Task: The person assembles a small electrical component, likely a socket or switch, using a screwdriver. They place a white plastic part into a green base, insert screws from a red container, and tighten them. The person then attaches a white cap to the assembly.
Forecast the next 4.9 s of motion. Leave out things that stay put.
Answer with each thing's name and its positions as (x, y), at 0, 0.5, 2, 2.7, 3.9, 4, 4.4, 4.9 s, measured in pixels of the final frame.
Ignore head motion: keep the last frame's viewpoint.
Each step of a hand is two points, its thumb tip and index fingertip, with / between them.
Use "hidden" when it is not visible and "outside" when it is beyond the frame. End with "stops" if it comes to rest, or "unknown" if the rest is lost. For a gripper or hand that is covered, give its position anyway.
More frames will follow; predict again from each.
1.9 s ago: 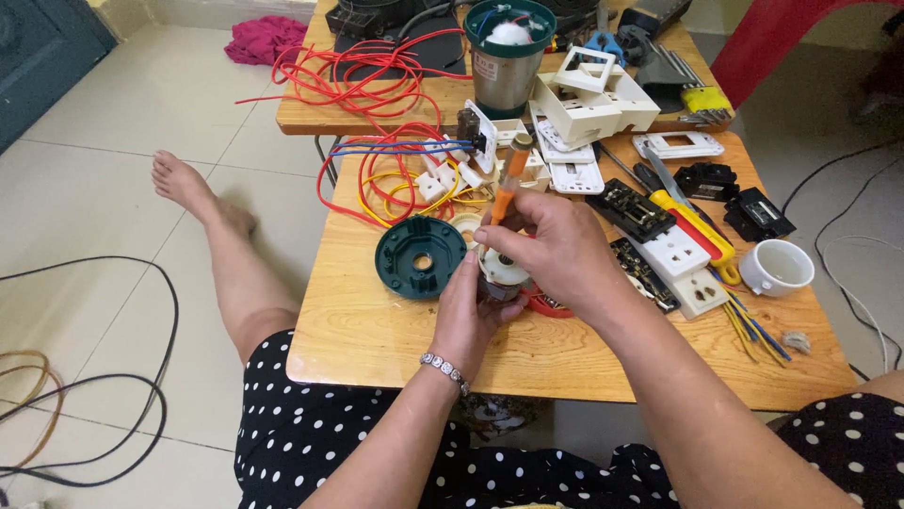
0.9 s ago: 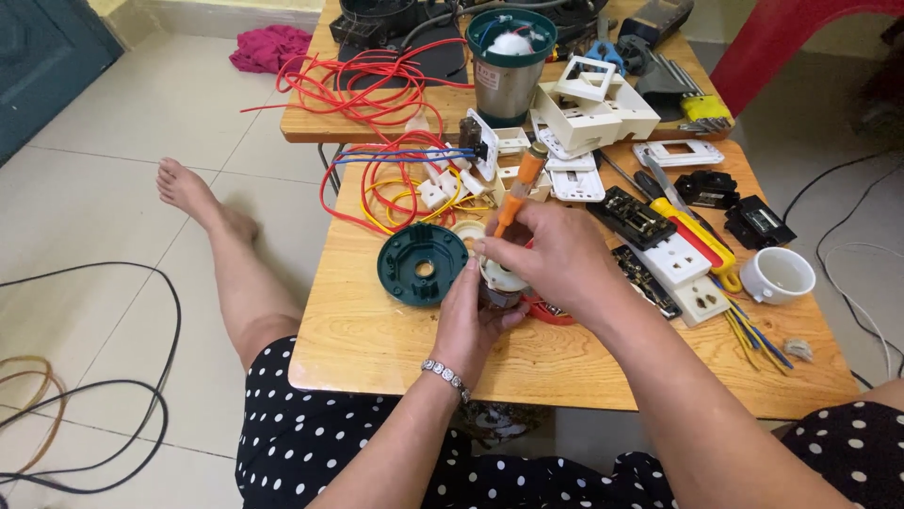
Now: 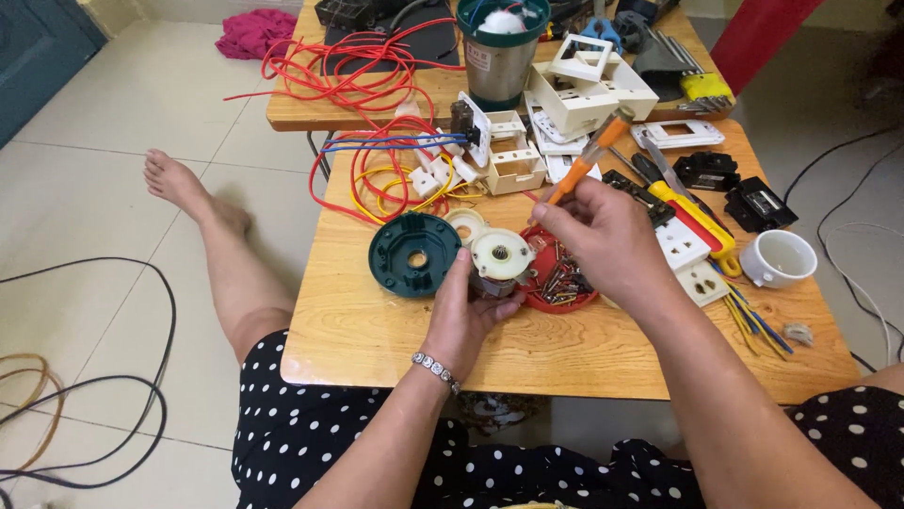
orange tester screwdriver: (579, 170) (566, 173) (569, 181) (567, 176) (567, 179) (569, 182) (561, 176) (571, 174)
right hand: (539, 215)/(540, 212) (537, 225)/(535, 221) (536, 237)/(539, 232) (542, 234)/(553, 238) (545, 234)/(548, 228) (545, 235)/(549, 231) (538, 234)/(545, 232) (534, 229)/(551, 235)

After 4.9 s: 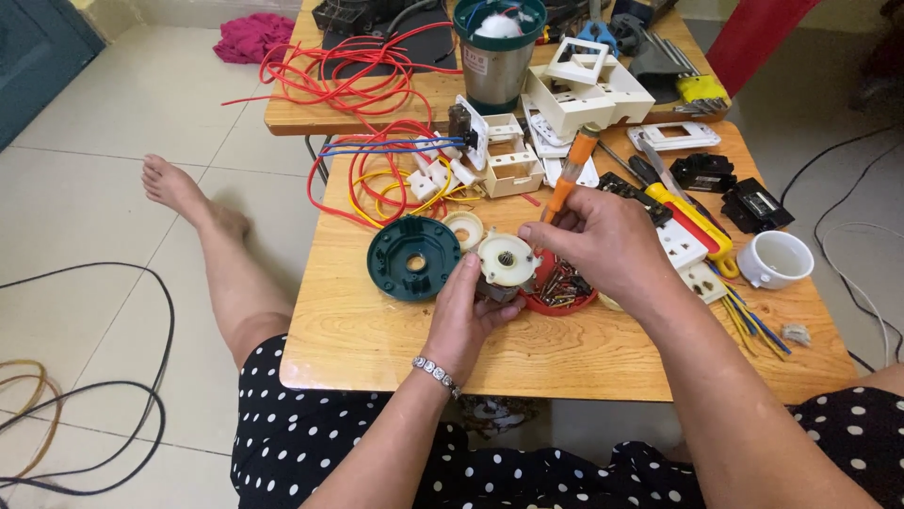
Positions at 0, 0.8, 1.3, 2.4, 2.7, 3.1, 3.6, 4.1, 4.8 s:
orange tester screwdriver: (568, 178) (569, 178) (585, 179) (617, 273) (616, 299) (604, 298) (610, 331) (615, 320) (586, 335)
small motor with white round cap: (506, 269) (505, 267) (501, 265) (494, 263) (489, 261) (478, 273) (468, 270) (472, 275) (479, 258)
red round dish of screws: (559, 281) (559, 281) (559, 281) (559, 281) (559, 281) (559, 281) (573, 276) (563, 241) (563, 241)
left hand: (472, 251)/(484, 240) (471, 251)/(485, 241) (467, 249)/(484, 244) (458, 244)/(481, 250) (456, 233)/(479, 245) (462, 233)/(466, 246) (428, 225)/(463, 246) (425, 231)/(459, 244) (440, 215)/(467, 234)
right hand: (531, 233)/(549, 238) (527, 227)/(551, 240) (539, 225)/(554, 232) (565, 277)/(555, 272) (583, 300)/(557, 271) (596, 306)/(547, 263) (563, 336)/(558, 342) (578, 331)/(564, 311) (606, 321)/(551, 280)

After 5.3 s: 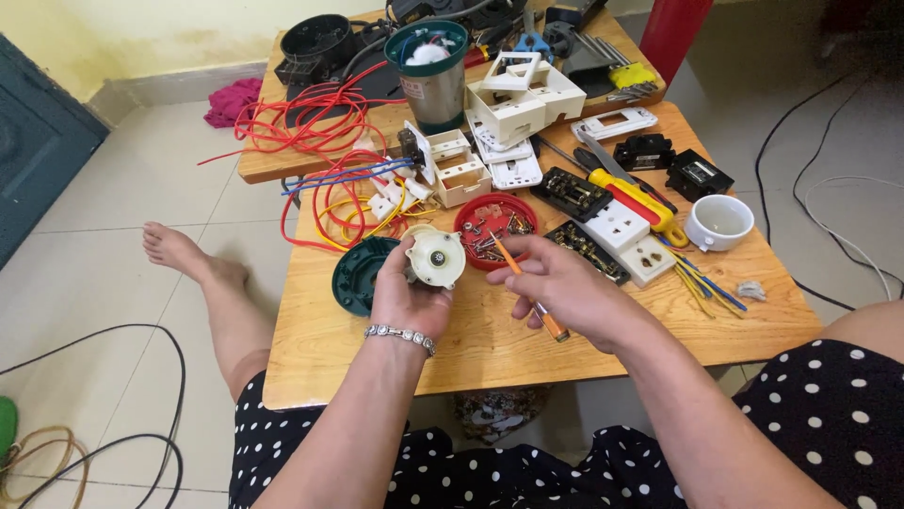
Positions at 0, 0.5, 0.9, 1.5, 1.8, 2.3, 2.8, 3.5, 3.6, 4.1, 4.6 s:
orange tester screwdriver: (531, 290) (516, 259) (510, 268) (518, 263) (504, 287) (508, 307) (510, 302) (492, 288) (491, 286) (504, 293) (507, 291)
small motor with white round cap: (435, 259) (442, 263) (453, 265) (451, 246) (451, 255) (447, 286) (445, 268) (447, 261) (450, 263) (455, 272) (456, 273)
left hand: (406, 235)/(418, 246) (419, 231)/(419, 232) (430, 232)/(438, 237) (412, 222)/(437, 229) (415, 227)/(432, 233) (416, 250)/(412, 256) (416, 238)/(432, 248) (418, 231)/(411, 238) (423, 231)/(414, 237) (434, 241)/(427, 239) (434, 246)/(427, 241)
right hand: (515, 283)/(509, 244) (517, 271)/(513, 252) (490, 282)/(489, 276) (513, 286)/(509, 264) (507, 313)/(499, 285) (517, 330)/(508, 315) (519, 329)/(510, 315) (502, 303)/(486, 288) (500, 301)/(486, 285) (518, 306)/(503, 292) (519, 304)/(504, 289)

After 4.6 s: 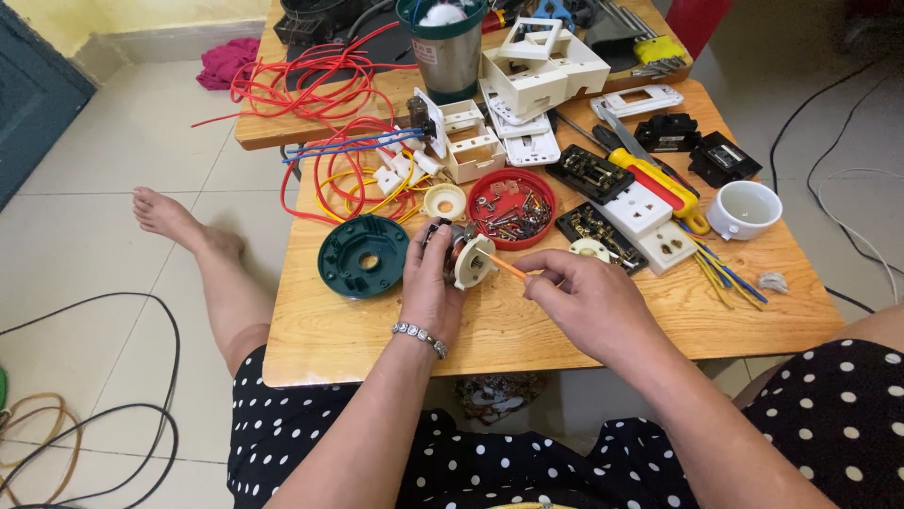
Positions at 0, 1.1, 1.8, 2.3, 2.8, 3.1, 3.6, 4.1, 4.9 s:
orange tester screwdriver: (521, 276) (525, 275) (537, 280) (539, 283) (532, 281) (526, 278) stops
right hand: (535, 290)/(517, 274) (532, 291)/(525, 273) (533, 298)/(547, 283) (532, 300)/(545, 283) (529, 296)/(538, 283) (539, 287)/(533, 303) (540, 290)/(537, 302) (536, 291)/(539, 291) (539, 280)/(535, 293)

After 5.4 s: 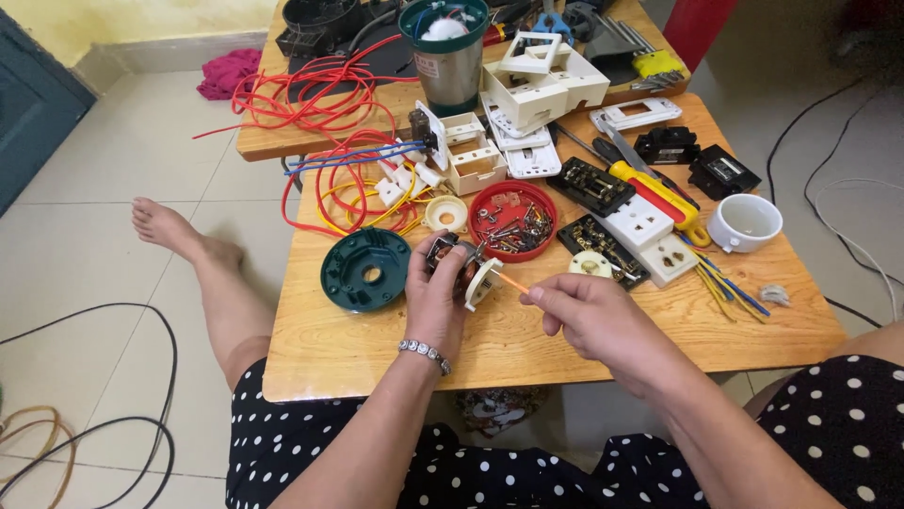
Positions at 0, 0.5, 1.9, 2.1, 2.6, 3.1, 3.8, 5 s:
orange tester screwdriver: (525, 290) (535, 299) (556, 258) (544, 260) (542, 267) (520, 276) (522, 276) (528, 296)
small motor with white round cap: (468, 273) (466, 274) (497, 274) (489, 278) (462, 269) (463, 266) (464, 268) (458, 273)
left hand: (463, 245)/(443, 231) (464, 247)/(445, 231) (497, 246)/(484, 229) (483, 242)/(470, 227) (431, 233)/(446, 239) (434, 233)/(444, 244) (439, 231)/(445, 243) (460, 235)/(437, 239)
right hand: (540, 293)/(525, 304) (534, 294)/(524, 304) (541, 260)/(549, 271) (527, 260)/(530, 268) (539, 283)/(533, 257) (534, 294)/(521, 276) (536, 292)/(523, 280) (532, 307)/(531, 300)

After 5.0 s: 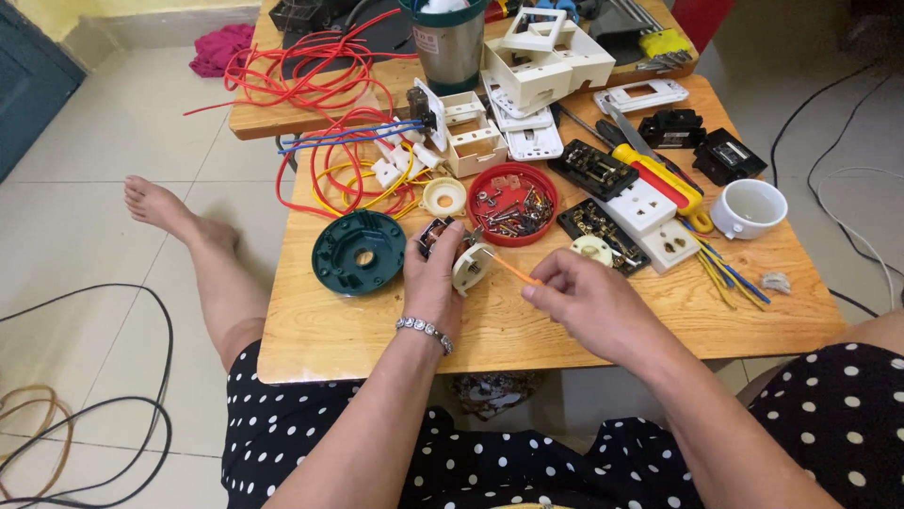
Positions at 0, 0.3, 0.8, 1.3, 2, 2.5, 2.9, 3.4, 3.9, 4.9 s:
orange tester screwdriver: (530, 281) (523, 283) (534, 290) (525, 282) (519, 282) (523, 279) (522, 281) (540, 307) (520, 277) (518, 282)
right hand: (534, 293)/(533, 286) (537, 285)/(524, 301) (528, 280)/(517, 289) (527, 296)/(525, 280) (521, 293)/(517, 291) (524, 298)/(520, 283) (518, 292)/(522, 282) (529, 276)/(509, 288) (526, 292)/(520, 287) (526, 285)/(518, 289)

